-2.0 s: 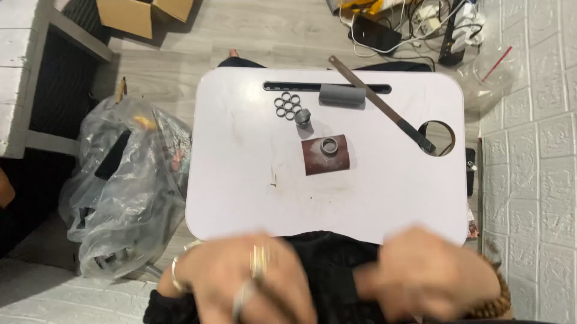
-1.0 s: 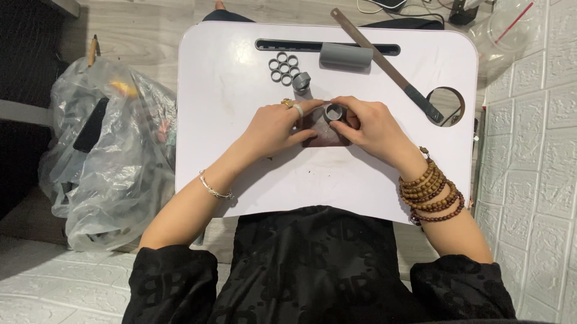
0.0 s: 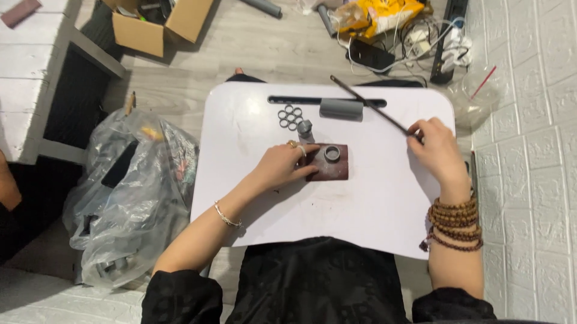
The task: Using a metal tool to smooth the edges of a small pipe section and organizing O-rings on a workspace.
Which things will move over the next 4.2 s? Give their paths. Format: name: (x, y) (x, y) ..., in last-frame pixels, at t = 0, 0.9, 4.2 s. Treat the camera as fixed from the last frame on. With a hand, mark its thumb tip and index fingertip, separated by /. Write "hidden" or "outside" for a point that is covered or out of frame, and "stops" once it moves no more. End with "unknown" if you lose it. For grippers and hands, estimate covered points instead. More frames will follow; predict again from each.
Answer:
hacksaw blade with dark taped handle: (377, 110) (408, 120) (382, 129)
right hand: (411, 141)/(410, 134) (456, 137)/(462, 136) (458, 125)/(465, 100)

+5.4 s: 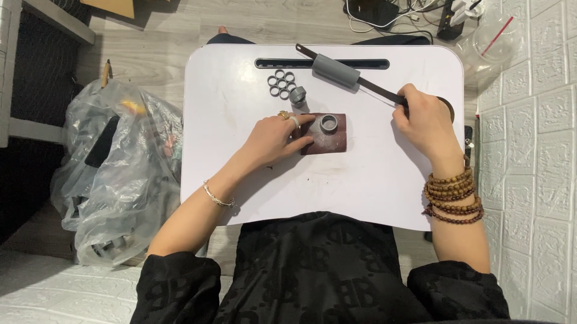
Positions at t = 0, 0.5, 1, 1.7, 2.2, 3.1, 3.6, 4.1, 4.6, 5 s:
hacksaw blade with dark taped handle: (359, 80) (439, 27) (518, 51) (437, 24) (399, 41) (392, 72) (403, 80) (421, 56) (343, 41) (339, 41)
long gray PVC pipe section: (335, 71) (440, 24) (493, 66) (435, 59) (417, 68) (411, 81) (424, 88) (389, 61) (327, 62) (325, 62)
right hand: (403, 106)/(402, 98) (428, 79)/(425, 75) (454, 89)/(468, 65) (431, 89)/(437, 73) (430, 93)/(430, 84) (440, 94)/(439, 84) (454, 96)/(457, 86) (474, 52)/(484, 20) (359, 8)/(364, 4) (349, 23)/(349, 11)

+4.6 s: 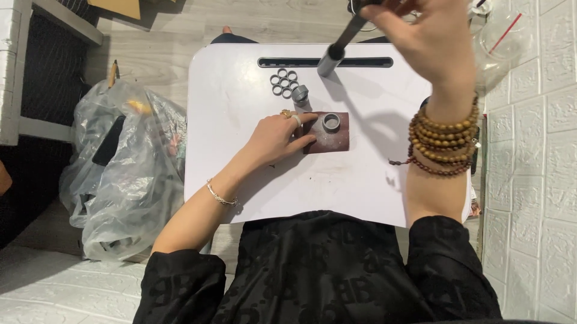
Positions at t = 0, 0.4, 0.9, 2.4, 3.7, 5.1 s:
hacksaw blade with dark taped handle: (346, 38) (342, 38) (334, 42) (326, 48) (325, 54) (326, 46)
left hand: (312, 138)/(316, 117) (312, 139)/(316, 116) (312, 138)/(315, 116) (312, 139)/(315, 116) (313, 139)/(316, 115) (328, 74)/(324, 66)
right hand: (363, 6)/(368, 1) (352, 21)/(353, 9) (340, 32)/(338, 28) (314, 21)/(310, 33) (313, 15)/(309, 33) outside/(314, 19)

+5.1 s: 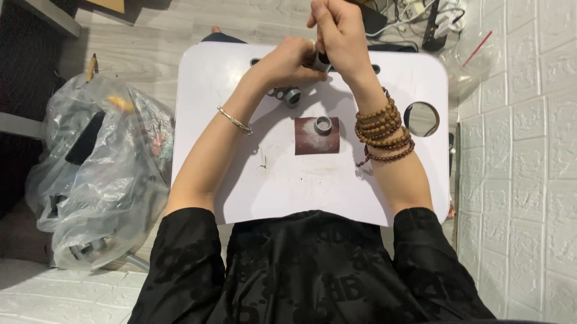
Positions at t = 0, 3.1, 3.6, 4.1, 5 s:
hacksaw blade with dark taped handle: (322, 52) hidden hidden (347, 32) (319, 49)
left hand: (321, 80)/(317, 72) (329, 78)/(338, 60) (326, 74)/(324, 65) stops

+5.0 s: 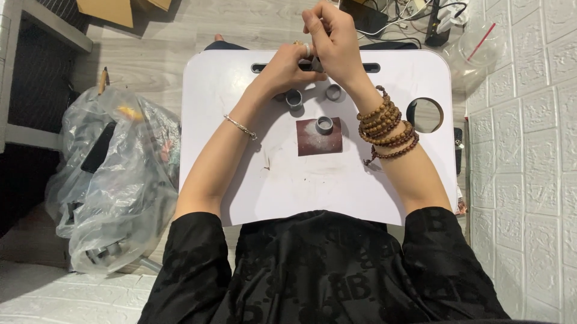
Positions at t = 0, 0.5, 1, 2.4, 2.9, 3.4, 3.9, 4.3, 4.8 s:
hacksaw blade with dark taped handle: (316, 54) (332, 49) (412, 122) (370, 125) stops
long gray PVC pipe section: (317, 63) (322, 61) (291, 53) (271, 51) (271, 43) (298, 49) (306, 41) (304, 41) (271, 16)
gray PVC ring: (334, 92) (334, 92) (334, 92) (334, 92) hidden hidden hidden hidden outside
left hand: (322, 80)/(319, 70) (322, 82)/(322, 72) (294, 73)/(291, 62) (280, 72)/(275, 59) (278, 62)/(277, 47) (292, 61)/(299, 30) (294, 60)/(301, 25) (292, 63)/(296, 27) (270, 32)/(266, 8)
right hand: (304, 16)/(306, 32) outside/(319, 8) (416, 18)/(412, 13) (372, 33)/(374, 21) outside outside outside outside (377, 15)/(365, 4)

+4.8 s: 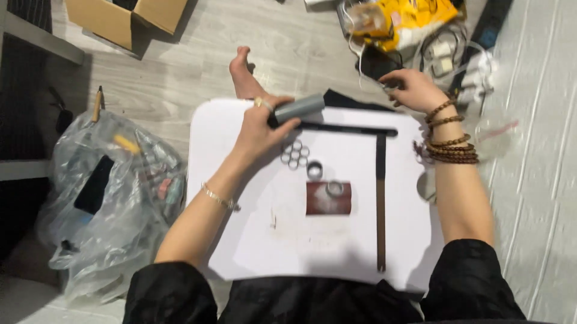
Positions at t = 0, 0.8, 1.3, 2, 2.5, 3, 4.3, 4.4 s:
long gray PVC pipe section: (298, 109) (286, 119) (287, 107) (287, 106) (279, 97) (264, 86) stops
flower-shaped cluster of small rings: (295, 155) (295, 155) (295, 155) (295, 155) (295, 155) (295, 155) (352, 127) (359, 129)
gray PVC ring: (389, 87) (373, 130) (361, 130) (359, 129) (364, 131) (355, 129) (324, 157) (324, 157)
left hand: (296, 124)/(294, 101) (289, 131)/(281, 111) (284, 119)/(282, 99) (285, 118)/(282, 99) (278, 109)/(274, 92) (265, 97)/(257, 82) stops
right hand: (394, 95)/(383, 81) (377, 137)/(367, 126) (365, 133)/(363, 125) (361, 129)/(359, 126) (377, 127)/(390, 131) (359, 132)/(361, 125) (354, 127)/(355, 120) (362, 129)/(362, 124)

